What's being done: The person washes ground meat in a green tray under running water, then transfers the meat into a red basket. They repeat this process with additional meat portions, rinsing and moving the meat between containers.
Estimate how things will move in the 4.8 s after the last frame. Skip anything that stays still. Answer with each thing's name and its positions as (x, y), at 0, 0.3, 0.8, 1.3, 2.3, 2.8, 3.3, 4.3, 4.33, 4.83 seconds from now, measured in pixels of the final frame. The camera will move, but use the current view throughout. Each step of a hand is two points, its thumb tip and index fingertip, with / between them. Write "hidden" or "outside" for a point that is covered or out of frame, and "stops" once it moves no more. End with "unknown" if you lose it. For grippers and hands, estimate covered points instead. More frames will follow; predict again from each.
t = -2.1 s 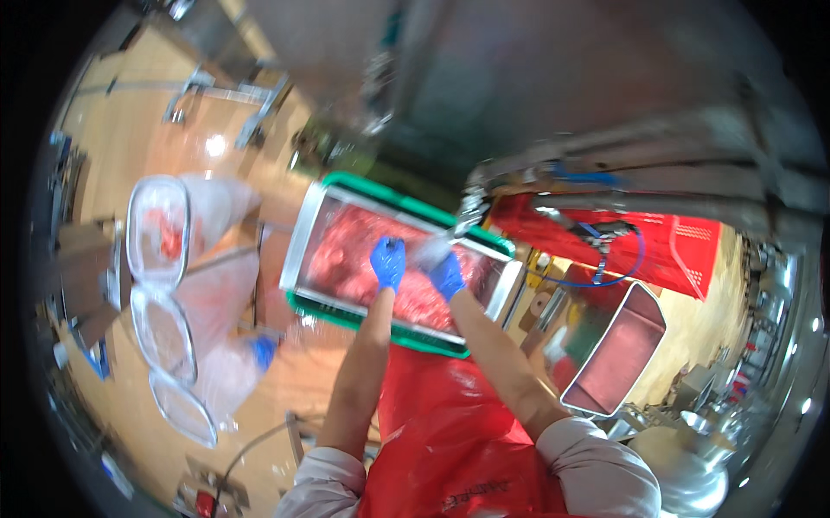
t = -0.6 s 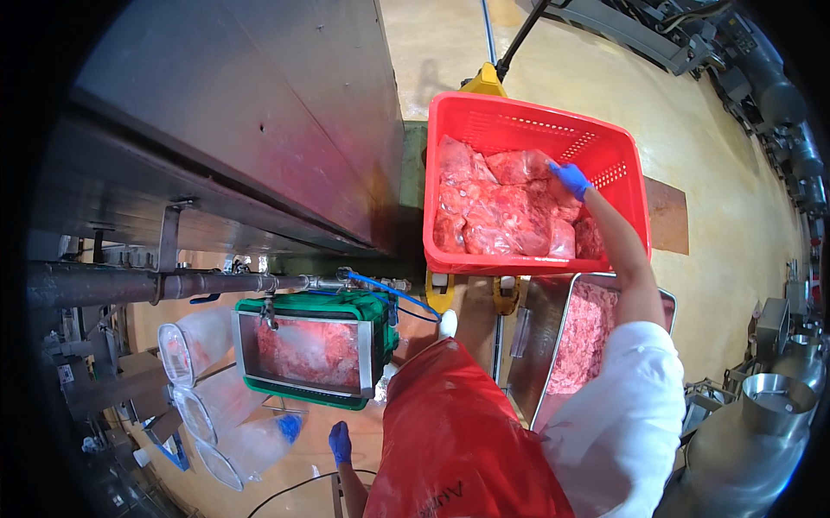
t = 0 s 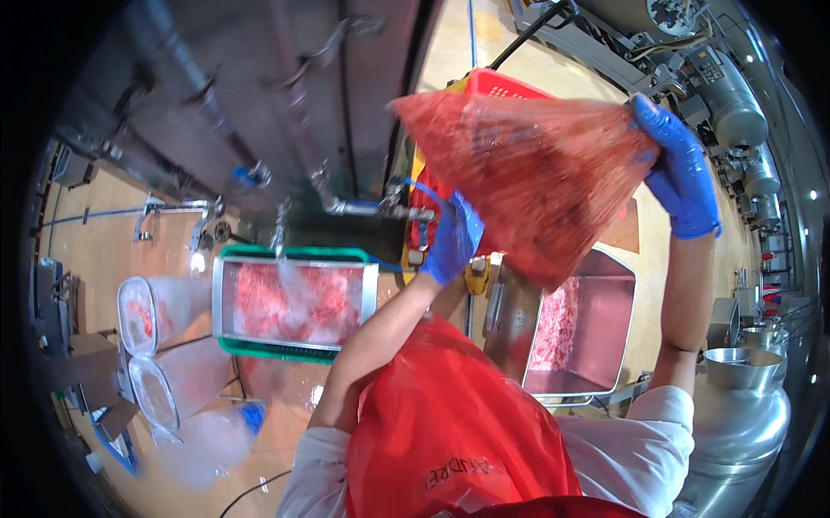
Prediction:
clear plastic bag of meat: (529, 175) (367, 311) (307, 312) (318, 322) (333, 311) (340, 318) (277, 333) hidden hidden hidden
left hand: (443, 205)/(473, 187) (339, 287)/(374, 274) (298, 313)/(309, 305) (300, 332)/(292, 330) (327, 281)/(341, 281) (324, 276)/(327, 278) (357, 309)/(359, 298) (342, 310)/(340, 312) (343, 315)/(342, 316) (296, 316)/(297, 313)
right hand: (643, 98)/(628, 106) (415, 279)/(412, 283) (319, 338)/(330, 304) (330, 321)/(333, 307) (326, 293)/(330, 315) (318, 338)/(333, 359) (289, 342)/(288, 329) (335, 293)/(334, 283) (343, 295)/(342, 285) (330, 324)/(339, 312)

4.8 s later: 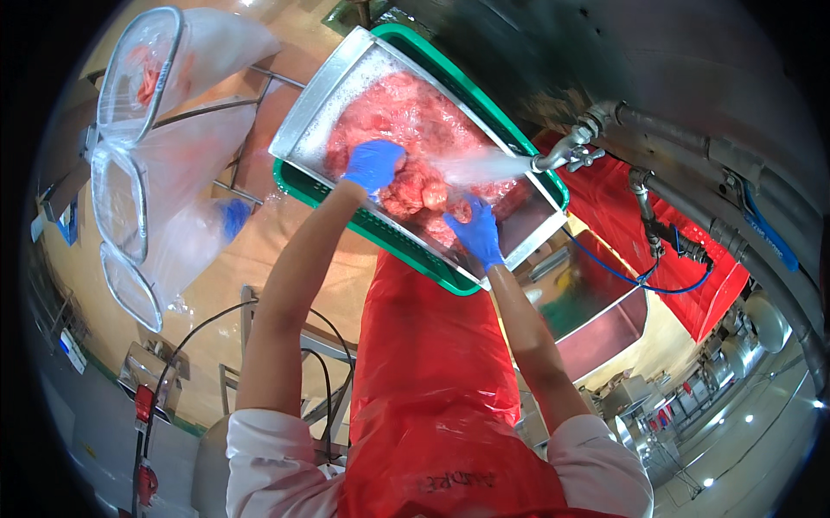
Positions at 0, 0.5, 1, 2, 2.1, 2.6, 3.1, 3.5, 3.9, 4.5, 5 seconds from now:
clear plastic bag of meat: hidden hidden hidden (680, 242) (692, 254) (742, 378) (567, 364) (454, 308) (424, 245) (428, 192) (411, 188)
pile of loose pink meat: (409, 149) (420, 151) (424, 156) (433, 163) stops
left hand: (394, 166)/(396, 160) (403, 161)/(401, 140) (420, 168)/(412, 159) (395, 243)/(385, 253) (396, 248)/(386, 258) (622, 332)/(648, 307) (571, 355)/(579, 322) (477, 316)/(476, 297) (422, 314)/(426, 287) (418, 179)/(429, 171) (399, 222)/(379, 219)
right hand: (442, 212)/(457, 199) (472, 170)/(461, 166) (490, 217)/(490, 231) (696, 236)/(688, 238) (713, 248)/(704, 252) (769, 396)/(762, 400) (647, 370)/(637, 373) (449, 321)/(453, 299) (452, 188)/(453, 190) (448, 223)/(437, 214) (423, 207)/(397, 210)

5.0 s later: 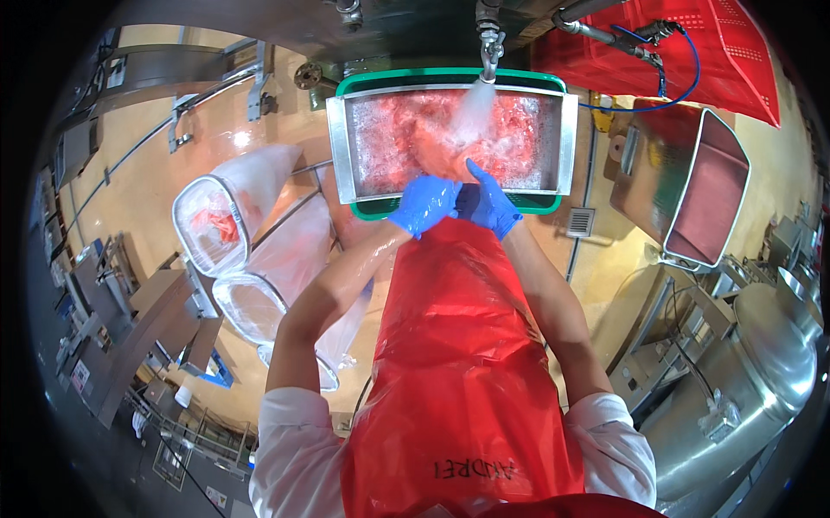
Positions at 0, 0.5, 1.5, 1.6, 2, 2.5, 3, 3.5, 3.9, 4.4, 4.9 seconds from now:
clear plastic bag of meat: (447, 162) (415, 258) hidden hidden hidden hidden hidden hidden hidden hidden hidden
rectangular steel tray: (453, 142) (453, 142) (453, 142) (453, 142) (453, 142) (453, 142) (453, 142) (438, 137) (432, 141) (454, 150) (449, 148)
pile of loose pink meat: (450, 136) (450, 136) (444, 147) (447, 144) (449, 150) (441, 146) (445, 140) (461, 153) (444, 156) (444, 151) (445, 146)
left hand: (457, 189)/(445, 197) (401, 331)/(396, 343) (373, 225)/(357, 206) (433, 185)/(430, 163) (439, 175)/(439, 169) (413, 170)/(403, 151) (452, 178)/(449, 163) (360, 135)/(333, 132) (359, 136)/(339, 140) (351, 140)/(329, 142) (349, 135)/(324, 139)
right hand: (464, 168)/(450, 183) (429, 141)/(432, 146) (491, 169)/(490, 157) (497, 173)/(495, 157) (493, 173)/(502, 160) (449, 158)/(456, 153) (405, 131)/(401, 113) (498, 177)/(494, 171) (498, 144)/(496, 134) (502, 127)/(507, 118) (497, 114)/(504, 109)

